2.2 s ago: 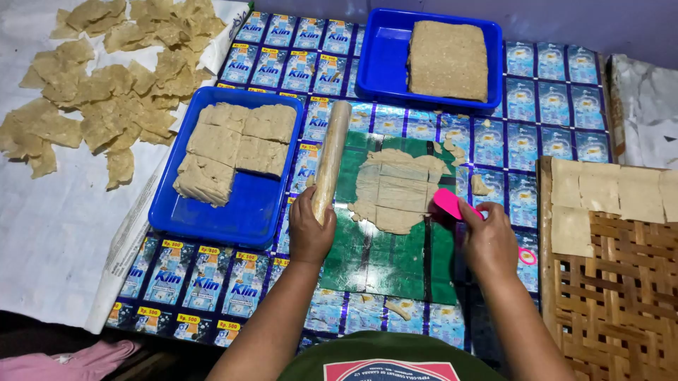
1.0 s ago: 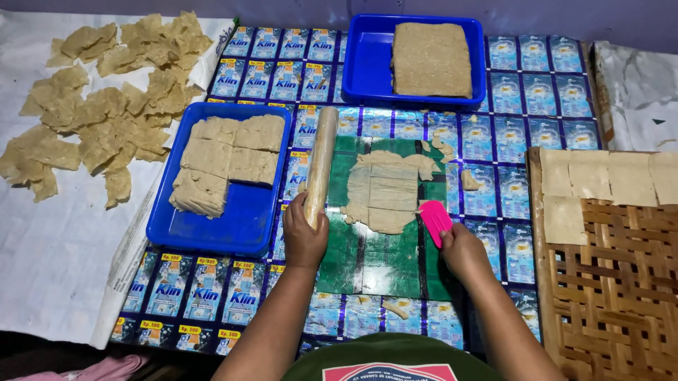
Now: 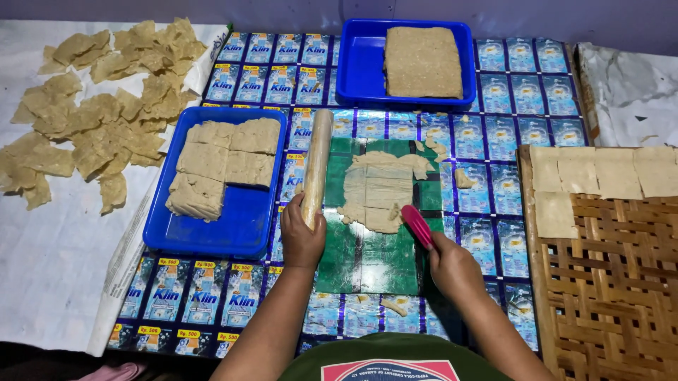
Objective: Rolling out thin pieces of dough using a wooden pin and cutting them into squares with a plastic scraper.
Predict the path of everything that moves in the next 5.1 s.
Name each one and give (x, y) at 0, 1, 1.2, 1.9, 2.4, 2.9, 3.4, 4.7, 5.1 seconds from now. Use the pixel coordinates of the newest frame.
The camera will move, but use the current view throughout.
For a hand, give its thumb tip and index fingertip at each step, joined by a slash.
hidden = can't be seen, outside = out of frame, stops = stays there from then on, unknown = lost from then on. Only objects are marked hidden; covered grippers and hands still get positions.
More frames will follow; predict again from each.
pink plastic scraper: (428, 241) (442, 236) (437, 214) (449, 204) (468, 216) stops
thin dough square: (388, 193) (388, 193) (392, 189) (365, 177) (415, 204) (507, 227) (601, 209) (602, 221) (606, 221)
left hand: (319, 213)/(305, 195) (375, 220)/(364, 189) (406, 228)/(393, 192) (360, 166)/(359, 162) (401, 188)/(403, 187) (440, 246)/(435, 233) (439, 253)/(443, 244) (438, 254)/(442, 245) (426, 239)/(438, 234)
right hand: (431, 250)/(428, 241) (449, 245)/(430, 234) (438, 221)/(423, 213) (443, 226)/(444, 204) (456, 207)/(440, 206) (538, 223)/(531, 221) (620, 223)/(624, 213) (621, 246)/(624, 232) (514, 236)/(505, 224)

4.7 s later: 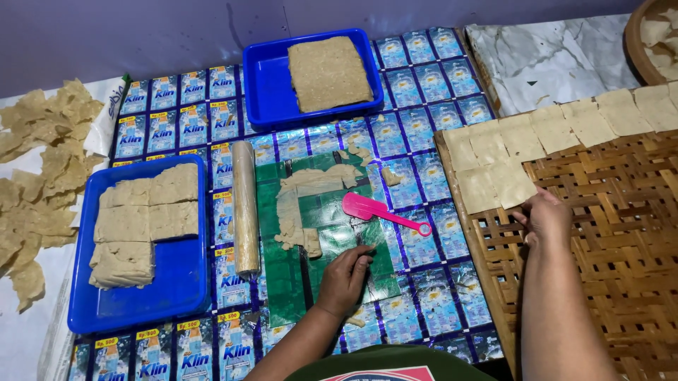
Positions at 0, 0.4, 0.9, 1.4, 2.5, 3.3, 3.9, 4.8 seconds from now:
pink plastic scraper: (386, 215) (386, 215) (376, 217) (324, 239) (320, 215) (371, 198) (337, 198) (318, 199)
left hand: (366, 259)/(371, 248) (355, 246)/(367, 237) (284, 260)/(280, 244) (282, 262)/(264, 240) stops
right hand: (532, 203)/(533, 190) (437, 220)/(427, 210) (392, 224)/(372, 210) (334, 242)/(323, 237) (334, 222)/(322, 208) (380, 202)/(385, 198) (352, 213)/(345, 192) (331, 217)/(313, 194)

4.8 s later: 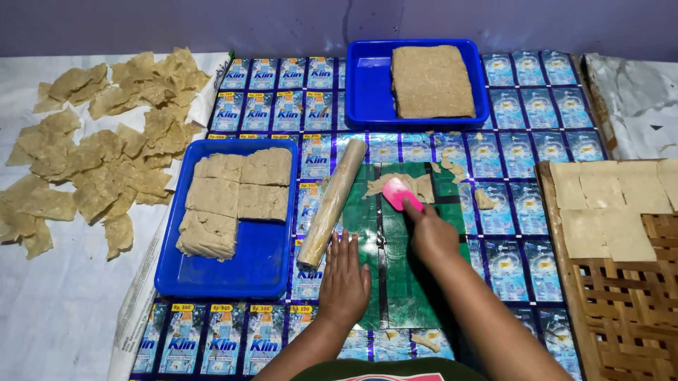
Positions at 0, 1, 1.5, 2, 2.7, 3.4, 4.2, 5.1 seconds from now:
wooden rolling pin: (334, 202) (334, 202) (334, 202) (334, 202) (342, 194) (402, 181) (397, 188) (397, 206)
pink plastic scraper: (415, 207) (487, 194) (435, 189) (460, 206) (508, 224) (517, 218) stops
left hand: (366, 267)/(351, 238) (365, 266)/(353, 236) (365, 265)/(352, 236) (359, 248)/(352, 218) (340, 219)/(327, 190) (396, 179)/(386, 169) (376, 175)/(373, 160) (380, 217)/(373, 189)
right hand: (422, 228)/(405, 201) (481, 203)/(485, 196) (420, 198)/(428, 198) (460, 222)/(454, 204) (513, 246)/(504, 222) (437, 159)/(444, 170) (424, 174)/(431, 157) (424, 216)/(440, 182)

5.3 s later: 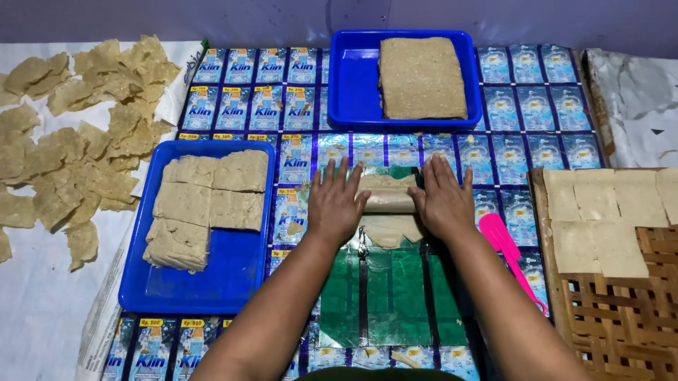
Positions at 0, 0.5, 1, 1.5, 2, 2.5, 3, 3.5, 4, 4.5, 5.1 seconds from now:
wooden rolling pin: (386, 201) (389, 195) (377, 177) (352, 182) (360, 201) (379, 213) (382, 216) (382, 246) (380, 208) (383, 205) (382, 252)
left hand: (370, 191)/(360, 166) (357, 174)/(347, 182) (331, 164)/(323, 180) (292, 178)/(293, 193) (303, 192)/(300, 207) (350, 186)/(340, 186) (349, 193)/(343, 174) (350, 235)/(343, 213) (350, 171)/(339, 150) (349, 171)/(339, 144) (349, 250)/(343, 221)
right hand: (409, 188)/(427, 162) (372, 288)/(373, 251) (367, 237)/(368, 205) (403, 278)/(398, 241) (411, 217)/(412, 203) (409, 201)/(413, 190) (409, 202)/(417, 177) (410, 258)/(423, 222) (408, 182)/(415, 158) (411, 180)/(414, 160) (414, 263)/(431, 227)

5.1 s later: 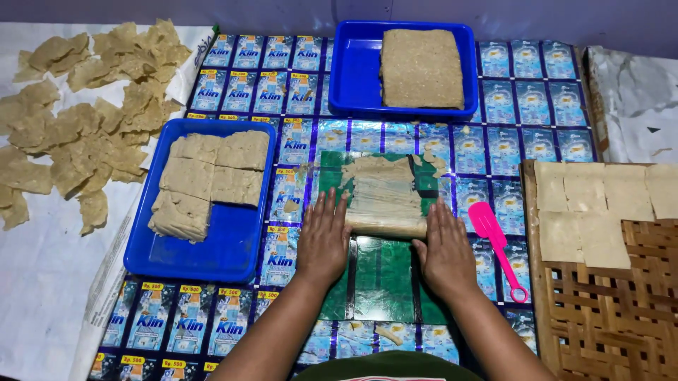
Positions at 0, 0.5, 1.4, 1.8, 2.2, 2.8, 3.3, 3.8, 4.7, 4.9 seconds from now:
wooden rolling pin: (381, 226) (385, 192) (380, 230) (336, 187) (314, 189) stops
pink plastic scraper: (497, 248) (497, 248) (497, 248) (489, 238) (478, 249) (418, 258) (419, 230) (422, 197) (377, 261) (371, 262)
left hand: (350, 224)/(345, 197) (359, 163)/(348, 143) (356, 243)/(347, 212) (331, 239)/(307, 218) (317, 235)/(299, 214) (317, 236)/(301, 218) stops
right hand: (412, 241)/(431, 206) (414, 169)/(427, 146) (437, 243)/(442, 216) (477, 245)/(496, 234) (469, 247)/(481, 241) (416, 257)/(424, 255) (417, 229)/(424, 228) (420, 199)/(431, 197) (373, 263)/(382, 254) (368, 264)/(378, 255)

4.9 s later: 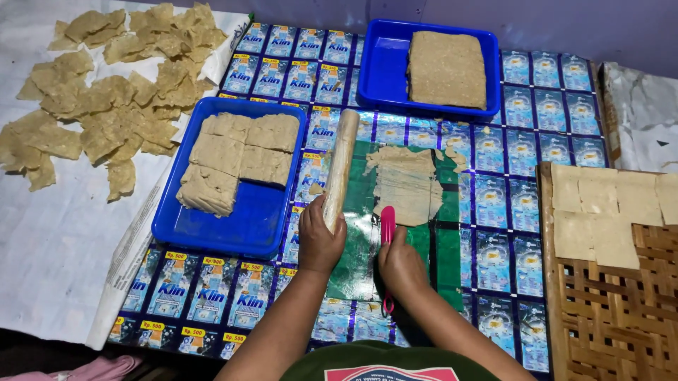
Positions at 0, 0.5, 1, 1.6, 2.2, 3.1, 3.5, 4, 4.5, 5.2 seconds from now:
pink plastic scraper: (387, 247) (385, 226) (416, 194) (488, 191) (456, 186) (489, 217) (475, 219) (443, 216) (445, 223) (395, 246)
right hand: (385, 247)/(394, 240) (384, 228)/(393, 220) (410, 196)/(415, 190) (480, 195)/(477, 196) (442, 192)/(444, 192) (481, 223)/(479, 220) (466, 225)/(463, 221) (432, 220)/(431, 217) (439, 222)/(444, 223) (398, 255)/(393, 236)

